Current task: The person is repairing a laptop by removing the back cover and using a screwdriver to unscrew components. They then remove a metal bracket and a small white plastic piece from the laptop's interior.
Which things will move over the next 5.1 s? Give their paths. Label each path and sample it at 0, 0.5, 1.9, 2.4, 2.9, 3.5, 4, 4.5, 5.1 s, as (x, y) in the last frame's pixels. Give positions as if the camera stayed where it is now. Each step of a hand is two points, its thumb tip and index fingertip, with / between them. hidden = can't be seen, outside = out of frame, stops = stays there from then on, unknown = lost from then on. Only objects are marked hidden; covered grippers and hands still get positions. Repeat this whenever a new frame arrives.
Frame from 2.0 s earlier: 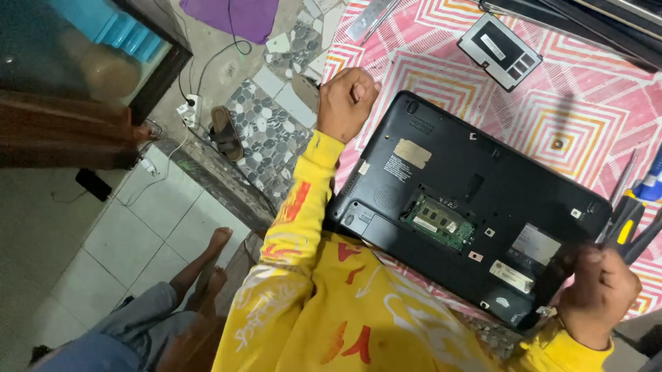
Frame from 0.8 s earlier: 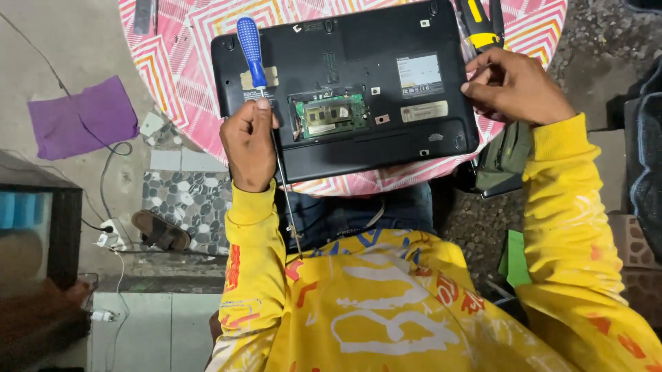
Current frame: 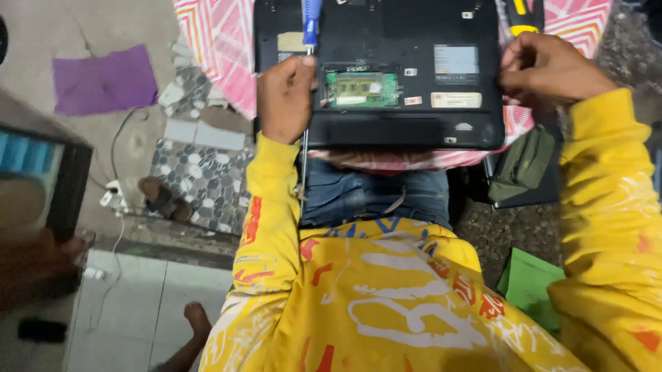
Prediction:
black laptop: (379, 60) (386, 71) (365, 28) (377, 44) stops
blue-handled screwdriver: (309, 67) (310, 65) (294, 22) (307, 36) (313, 31) (315, 24) (331, 8) outside outside
silver optical drive: hidden hidden hidden (558, 126) outside outside stops
left hand: (309, 57)/(304, 92) (315, 60)/(302, 92) (302, 35)/(303, 64) (307, 52)/(306, 78) (313, 44)/(309, 72) (325, 35)/(309, 61) outside/(327, 4) (344, 24)/(323, 8) (249, 67)/(250, 72)

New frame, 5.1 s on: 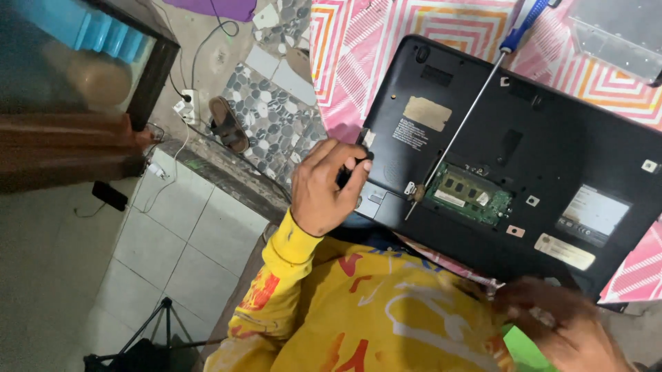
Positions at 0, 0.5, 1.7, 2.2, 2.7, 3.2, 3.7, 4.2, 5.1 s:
blue-handled screwdriver: (492, 74) (492, 74) (601, 68) (609, 77) (617, 86) hidden hidden hidden hidden
left hand: (364, 160)/(362, 157) (396, 237)/(388, 191) (394, 228)/(381, 196) (384, 224)/(385, 200) (384, 223)/(383, 205) (395, 232)/(381, 205) (392, 230)/(382, 204) (404, 223)/(384, 207) (405, 223)/(384, 207)
right hand: (505, 302)/(494, 310) (457, 222)/(458, 204) (623, 87)/(621, 87) unknown

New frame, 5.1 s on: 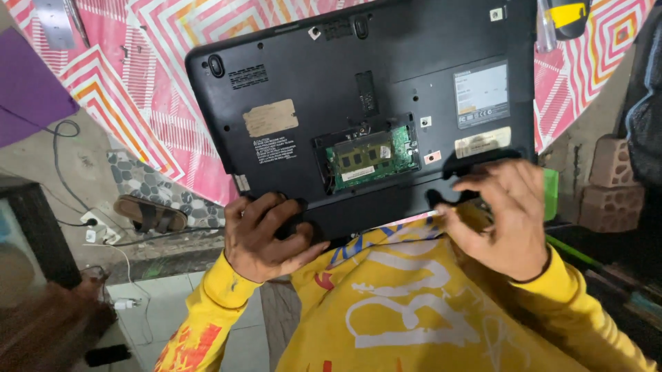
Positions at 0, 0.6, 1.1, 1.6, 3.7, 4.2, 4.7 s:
black laptop: (370, 116) (376, 114) (381, 116) (381, 115) (382, 115) (390, 123) (392, 121)
clear-handled screwdriver: (544, 23) (544, 23) hidden hidden hidden hidden (515, 174)
left hand: (328, 242)/(299, 242) (326, 243)/(298, 242) (320, 250)/(293, 245) (320, 254)/(287, 243) (324, 229)/(302, 212) (291, 249)/(265, 229) (299, 242)/(269, 220)
right hand: (442, 206)/(462, 189) (395, 228)/(415, 191) (351, 236)/(369, 204) (357, 236)/(371, 198) unknown

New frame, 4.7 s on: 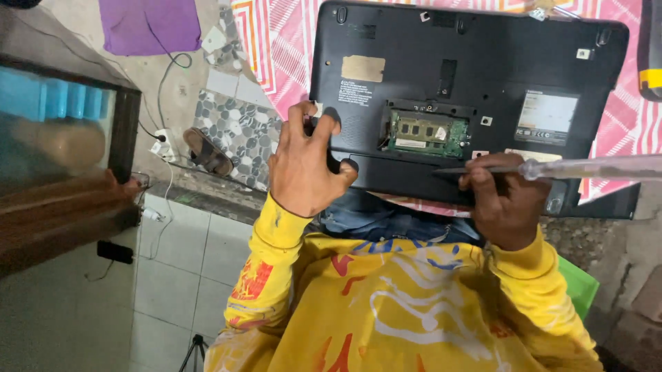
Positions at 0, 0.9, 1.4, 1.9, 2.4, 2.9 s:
clear-handled screwdriver: (553, 169) (501, 81) (540, 169) (607, 202) (574, 171) (586, 159)
black laptop battery: (424, 181) (424, 181) (429, 185) (432, 187) (433, 199) (430, 222)
left hand: (344, 165)/(331, 134) (341, 161)/(330, 132) (380, 173)/(369, 146) (414, 181)/(410, 157) (403, 199)/(407, 165) (396, 223)/(385, 181)
right hand: (480, 166)/(474, 169) (446, 125)/(446, 139) (469, 162)/(464, 166) (546, 185)/(537, 192) (532, 165)/(520, 181) (552, 171)/(545, 194)

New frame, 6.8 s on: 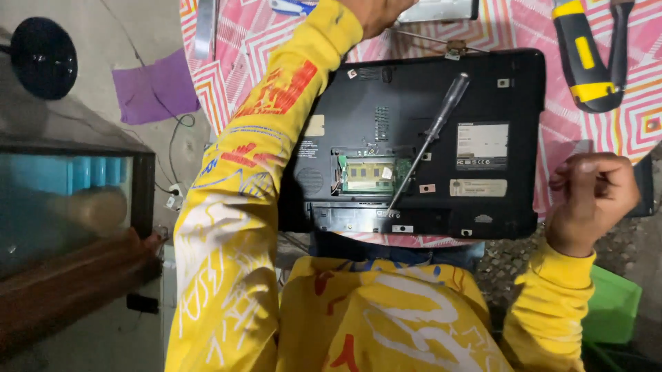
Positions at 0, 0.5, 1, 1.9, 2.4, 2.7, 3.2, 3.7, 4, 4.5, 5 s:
clear-handled screwdriver: (432, 136) (432, 136) (432, 136) (423, 128) (420, 128) (421, 125) (434, 131) (418, 114) (427, 117) (233, 76) (246, 76)
right hand: (589, 159)/(578, 172) (577, 166)/(564, 180) (553, 156)/(536, 156) (549, 152)/(550, 161) (550, 151)/(547, 162) (549, 149)/(548, 160) (547, 153)/(545, 164) (545, 151)/(542, 164) (543, 148)/(542, 163) (541, 149)/(545, 162) (547, 148)/(547, 157)

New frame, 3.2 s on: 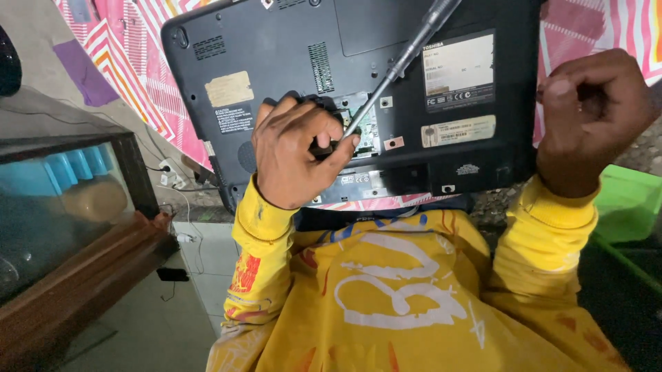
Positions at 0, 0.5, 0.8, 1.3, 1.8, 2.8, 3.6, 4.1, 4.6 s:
clear-handled screwdriver: (401, 64) (375, 44) (385, 47) (122, 39) (144, 34) (165, 21) (173, 21) (171, 30) (171, 30)
left hand: (354, 130)/(328, 146) (343, 118)/(321, 141) (319, 120)/(307, 140) (129, 127)/(143, 145) (135, 108)/(147, 127) (157, 95)/(159, 99) (158, 89)/(156, 93) (114, 90)/(122, 82) outside
right hand: (561, 74)/(560, 86) (559, 69)/(556, 85) (557, 62)/(555, 84) (556, 59)/(560, 78) (565, 57)/(564, 70) (602, 25)/(600, 43) outside outside outside

